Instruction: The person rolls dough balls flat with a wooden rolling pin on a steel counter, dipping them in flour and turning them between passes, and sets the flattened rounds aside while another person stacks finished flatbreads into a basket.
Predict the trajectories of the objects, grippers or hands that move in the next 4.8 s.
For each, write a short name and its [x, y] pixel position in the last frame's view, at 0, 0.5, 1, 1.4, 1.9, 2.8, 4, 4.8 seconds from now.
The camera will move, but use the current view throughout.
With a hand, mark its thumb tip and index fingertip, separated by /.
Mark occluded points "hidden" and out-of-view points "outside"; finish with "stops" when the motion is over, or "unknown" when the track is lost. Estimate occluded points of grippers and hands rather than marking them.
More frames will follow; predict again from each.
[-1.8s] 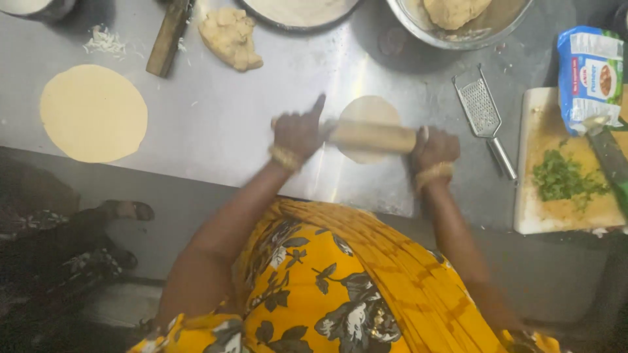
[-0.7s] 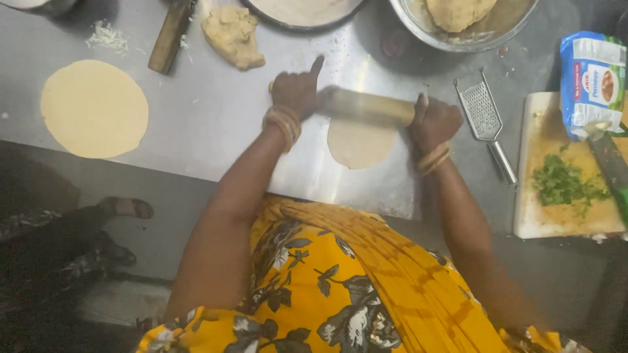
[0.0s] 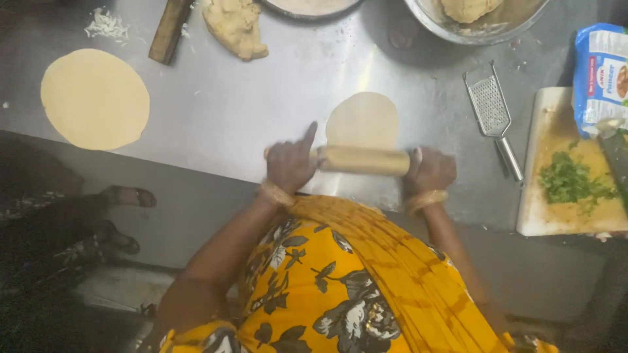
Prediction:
wooden rolling pin: [363, 161] [368, 153] [362, 158] [357, 188] [359, 182] [371, 96] [350, 179] [358, 187]
flattened dough round: [362, 129] [363, 123] [360, 128] [365, 127] [357, 125] [362, 138] outside [382, 118]
left hand: [327, 155]/[314, 123] [323, 148]/[309, 111] [325, 160]/[318, 138] [320, 169]/[320, 158] [327, 166]/[328, 148] unknown
right hand: [424, 124]/[422, 135] [418, 133]/[416, 142] [395, 117]/[401, 115] [377, 110]/[377, 102] [402, 147]/[414, 118] [429, 82]/[445, 73] outside [398, 142]/[388, 137]

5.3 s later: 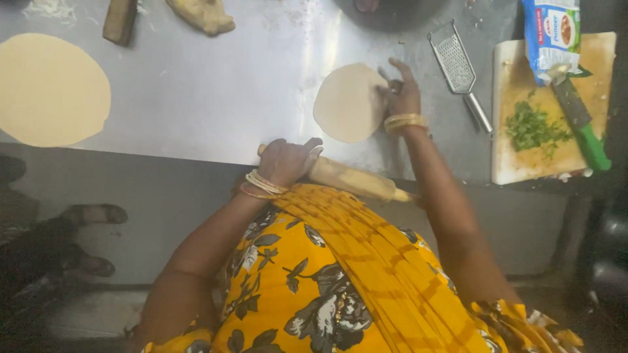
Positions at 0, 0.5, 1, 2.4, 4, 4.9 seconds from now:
wooden rolling pin: [349, 179] [363, 90] [367, 71] [361, 171] [373, 132] [380, 73]
flattened dough round: [350, 103] [357, 122] [361, 114] [355, 112] [376, 111] [369, 119]
left hand: [320, 153]/[317, 145] [325, 74]/[312, 55] [326, 72]/[314, 43] [327, 160]/[321, 130] [333, 99]/[328, 67] unknown
right hand: [381, 88]/[395, 59] [417, 98]/[419, 110] [421, 80]/[421, 94] [354, 75]/[350, 67] [425, 126]/[425, 126] [434, 56]/[432, 63]

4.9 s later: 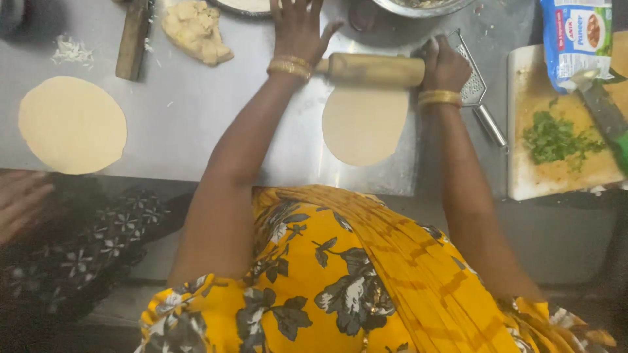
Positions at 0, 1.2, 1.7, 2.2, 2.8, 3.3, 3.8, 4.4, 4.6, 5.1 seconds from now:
wooden rolling pin: [376, 70] [359, 179] [361, 180] [368, 76] [362, 94] [356, 168] [357, 174] [377, 138] [385, 87] [373, 87]
flattened dough round: [365, 118] [373, 105] [361, 112] [362, 112] [360, 114] [364, 110] [370, 93] [377, 118] [372, 122] [371, 127]
right hand: [431, 51]/[430, 58] [400, 66]/[398, 59] [396, 135]/[408, 102] [428, 70]/[430, 79] [411, 73]/[418, 82] [376, 74]/[378, 70] [401, 79]/[412, 54] [428, 137]/[432, 132] [444, 87]/[439, 96] [426, 60]/[429, 79]

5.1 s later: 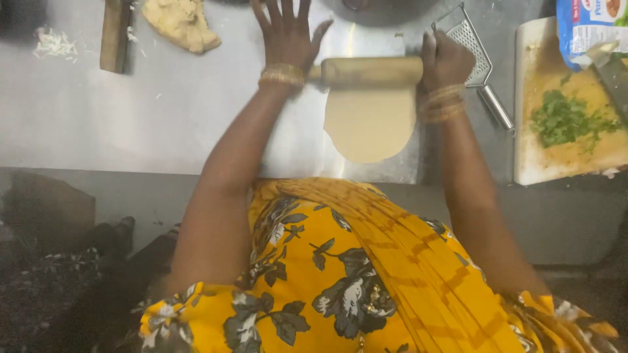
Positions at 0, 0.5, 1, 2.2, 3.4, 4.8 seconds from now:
wooden rolling pin: [372, 72] [368, 162] [360, 162] [374, 104] [364, 168] hidden
flattened dough round: [370, 114] [370, 105] [373, 98] [368, 100] [370, 100] [262, 92]
left hand: [331, 33]/outside [331, 141]/[325, 113] [325, 142]/[324, 120] [333, 68]/[324, 46] [331, 149]/[328, 131] [273, 65]/[259, 37]
right hand: [427, 41]/[430, 62] [384, 60]/[384, 51] [382, 63]/[386, 52] [428, 95]/[426, 103] [382, 58]/[385, 50] [285, 167]/[264, 148]

